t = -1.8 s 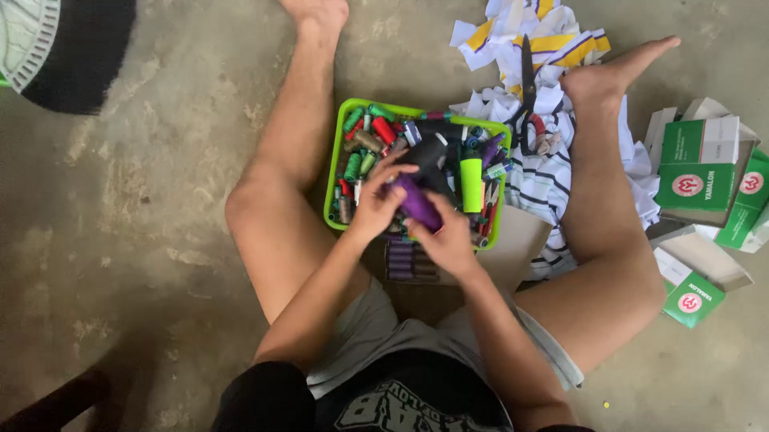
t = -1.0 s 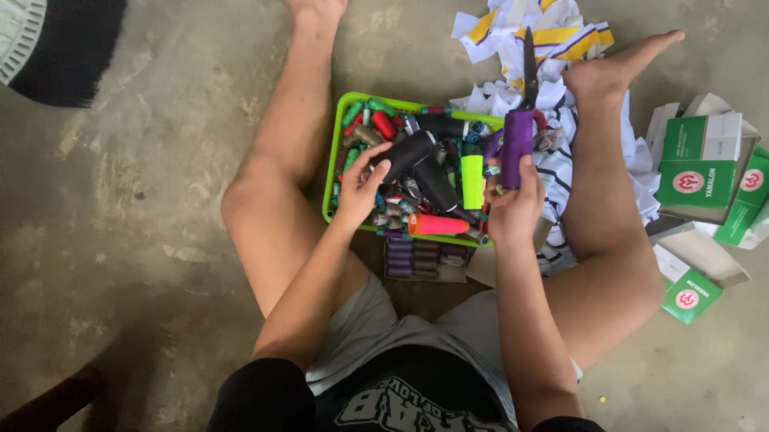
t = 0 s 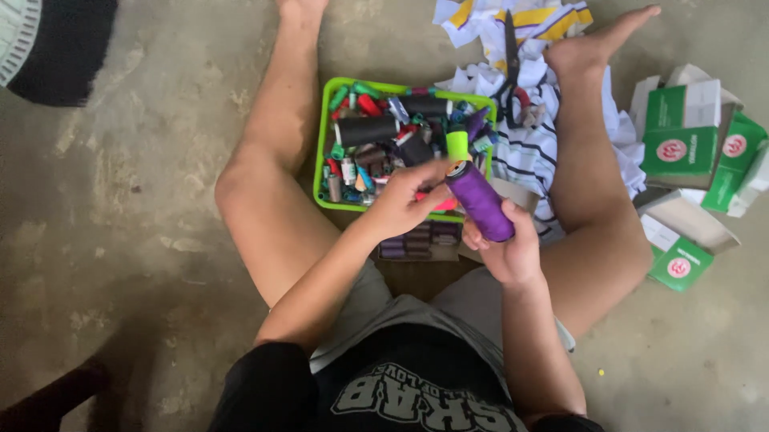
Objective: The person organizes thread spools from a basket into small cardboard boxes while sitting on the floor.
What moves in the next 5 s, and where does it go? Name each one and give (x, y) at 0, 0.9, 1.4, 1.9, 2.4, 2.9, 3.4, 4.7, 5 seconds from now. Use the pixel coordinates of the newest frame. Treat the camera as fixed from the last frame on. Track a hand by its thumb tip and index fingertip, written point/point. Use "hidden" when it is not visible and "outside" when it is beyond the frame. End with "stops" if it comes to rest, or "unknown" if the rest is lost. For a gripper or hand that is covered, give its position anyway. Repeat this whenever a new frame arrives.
large purple thread cone: (481, 202) (465, 263) (471, 251) (439, 345) (447, 271) (453, 257) (466, 259) (444, 262) (400, 255)
left hand: (462, 186)/(467, 181) (440, 267)/(428, 216) (450, 275)/(453, 262) (427, 319)/(445, 323) (429, 265)/(431, 260) (443, 264)/(446, 260) (443, 273)/(447, 276) (405, 281)/(412, 283) (364, 280)/(375, 281)
right hand: (510, 202)/(468, 200) (497, 263)/(469, 244) (490, 260)/(479, 243) (452, 318)/(442, 313) (436, 279)/(455, 261) (464, 265)/(474, 252) (487, 261)/(482, 252) (566, 55)/(602, 5) (647, 11)/outside

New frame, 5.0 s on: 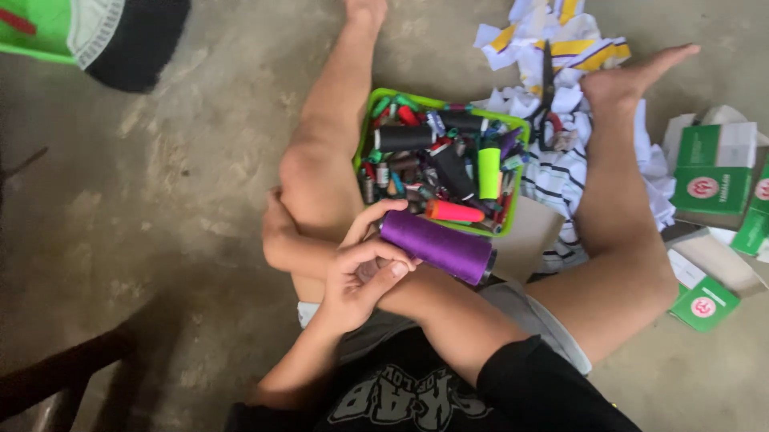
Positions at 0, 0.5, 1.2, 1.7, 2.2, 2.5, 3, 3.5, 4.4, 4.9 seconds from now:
large purple thread cone: (437, 247) (334, 245) (321, 250) (353, 225) (461, 162) (452, 169) (450, 168) (428, 153) (400, 195) (421, 210)
left hand: (403, 266)/(411, 269) (316, 267)/(322, 265) (302, 273)/(306, 269) (332, 244)/(340, 244) (443, 170)/(445, 173) (438, 177)/(440, 179) (437, 177)/(439, 177) (416, 164)/(415, 166) (387, 204)/(386, 205) (407, 217)/(408, 217)
right hand: (682, 54)/(641, 15) (471, 88)/(436, 62) (338, 235)/(317, 224) (346, 282)/(335, 279) (517, 223)/(515, 206) (532, 164)/(545, 152) (541, 163)/(544, 160) (500, 213)/(505, 203) stops

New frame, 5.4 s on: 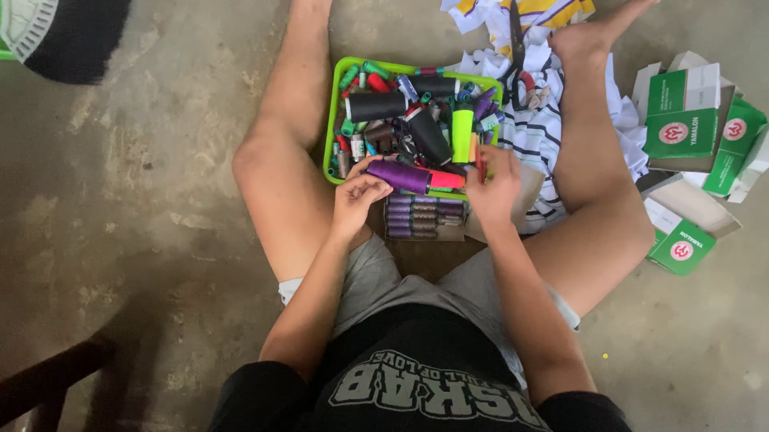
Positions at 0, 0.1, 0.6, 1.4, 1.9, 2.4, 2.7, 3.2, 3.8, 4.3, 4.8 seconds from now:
large purple thread cone: (398, 176) (399, 177) (391, 172) (397, 172) (398, 172) (418, 181) (476, 190) (504, 198) (490, 194) (473, 196) (470, 201)
red thread snips: (483, 156) (483, 156) (483, 156) (485, 155) (494, 152) (533, 201) (512, 231) (505, 231) (526, 235) (522, 179) (522, 195)
left hand: (385, 185)/(386, 185) (386, 184)/(387, 185) (375, 180)/(376, 182) (384, 180)/(385, 180) (384, 181)/(385, 182) (407, 190)/(405, 191) (460, 198)/(458, 196) (481, 206)/(483, 205) (469, 202)/(470, 202) (458, 210)/(461, 208) (452, 208)/(454, 205)
right hand: (477, 167)/(480, 148) (452, 150)/(453, 136) (412, 129)/(420, 113) (477, 169)/(483, 165) (489, 164)/(494, 166) (533, 203)/(536, 196) (492, 232)/(513, 201) (495, 227)/(503, 201) (506, 229)/(520, 212) (491, 181)/(518, 166) (495, 200)/(504, 198)

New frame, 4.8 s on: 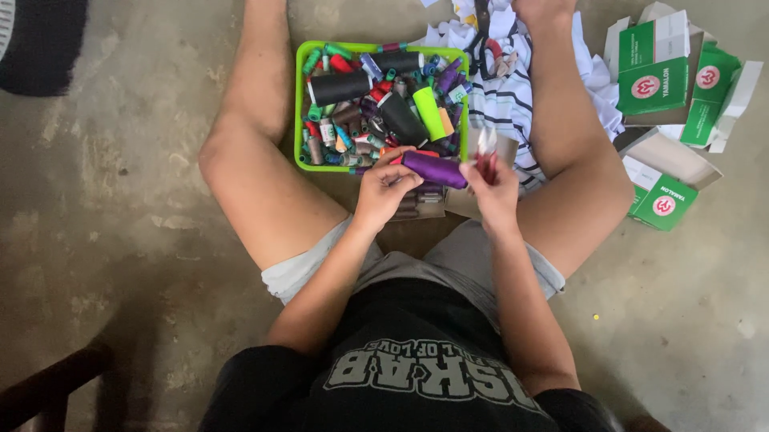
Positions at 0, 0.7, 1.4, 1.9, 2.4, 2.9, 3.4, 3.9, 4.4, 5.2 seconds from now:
large purple thread cone: (435, 169) (441, 170) (380, 125) stops
red thread snips: (487, 158) (479, 177) (417, 148) (438, 184) (441, 186) (458, 195) (486, 123) (572, 120) (575, 107) (538, 135)
left hand: (419, 178)/(420, 176) (405, 170)/(406, 167) (397, 179)/(392, 173) (425, 194)/(424, 194) (422, 197)/(416, 170) (427, 207)/(420, 170) (419, 189)/(414, 175) stops
right hand: (463, 167)/(472, 164) (462, 180)/(465, 190) (404, 147)/(417, 168) (421, 188)/(422, 201) (423, 198)/(416, 197) (433, 207)/(433, 209) (471, 130)/(493, 77) (561, 124)/(582, 115) (563, 104)/(577, 115) (528, 132)/(538, 125)

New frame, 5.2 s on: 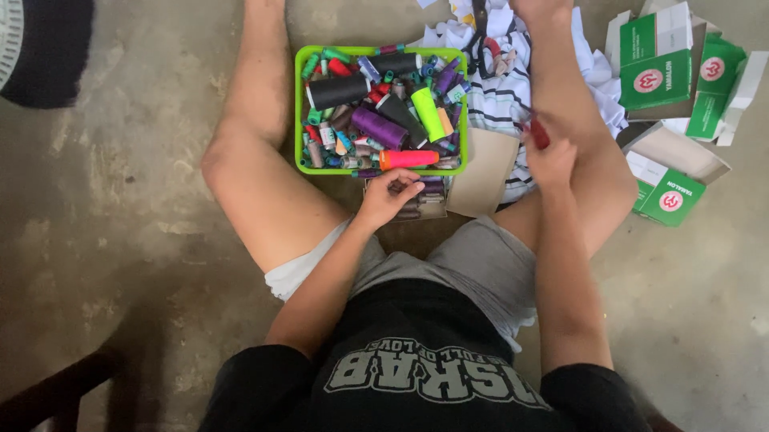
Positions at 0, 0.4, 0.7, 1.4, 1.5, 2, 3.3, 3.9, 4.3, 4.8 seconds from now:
red thread snips: (537, 132) (530, 137) (474, 166) (452, 195) stops
left hand: (420, 184)/(417, 178) (417, 182)/(416, 178) (409, 182)/(410, 181) (409, 181)/(411, 181) (409, 181)/(412, 181) (410, 182)/(412, 182) (470, 246)/(464, 187) (408, 185)/(408, 183) (418, 176)/(423, 169) (410, 149)/(413, 143)
right hand: (527, 129)/(537, 122) (525, 145)/(527, 135) (469, 180)/(478, 170) (472, 177)/(472, 178) (473, 177)/(473, 177) (474, 178)/(475, 173) (466, 176)/(446, 156) (452, 172)/(447, 170) stops

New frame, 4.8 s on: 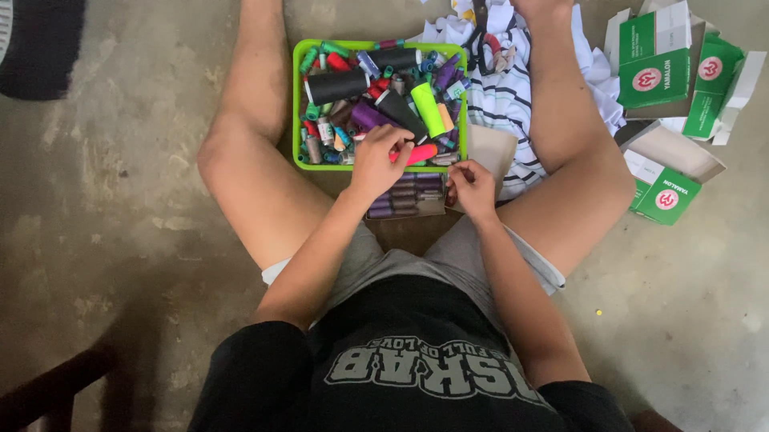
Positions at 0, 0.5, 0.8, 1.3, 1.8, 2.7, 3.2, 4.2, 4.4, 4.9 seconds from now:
neon pink thread cone: (415, 154) (425, 188) (421, 190) (424, 197) (410, 144) (338, 107) stops
left hand: (410, 145)/(412, 139) (410, 154)/(412, 153) (413, 154)/(415, 145) (421, 165)/(424, 149) (408, 159)/(408, 134) (361, 134)/(355, 133) (360, 210)/(353, 214) (369, 221)/(364, 227) (395, 233)/(386, 240) (449, 241)/(449, 193)
right hand: (452, 168)/(449, 170) (451, 168)/(448, 172) (439, 173)/(442, 169) (447, 185)/(441, 179) (462, 167)/(453, 161) (433, 182)/(431, 173) (430, 181)/(429, 173) (430, 183)/(428, 175) (429, 184)/(428, 177) (468, 194)/(408, 187)

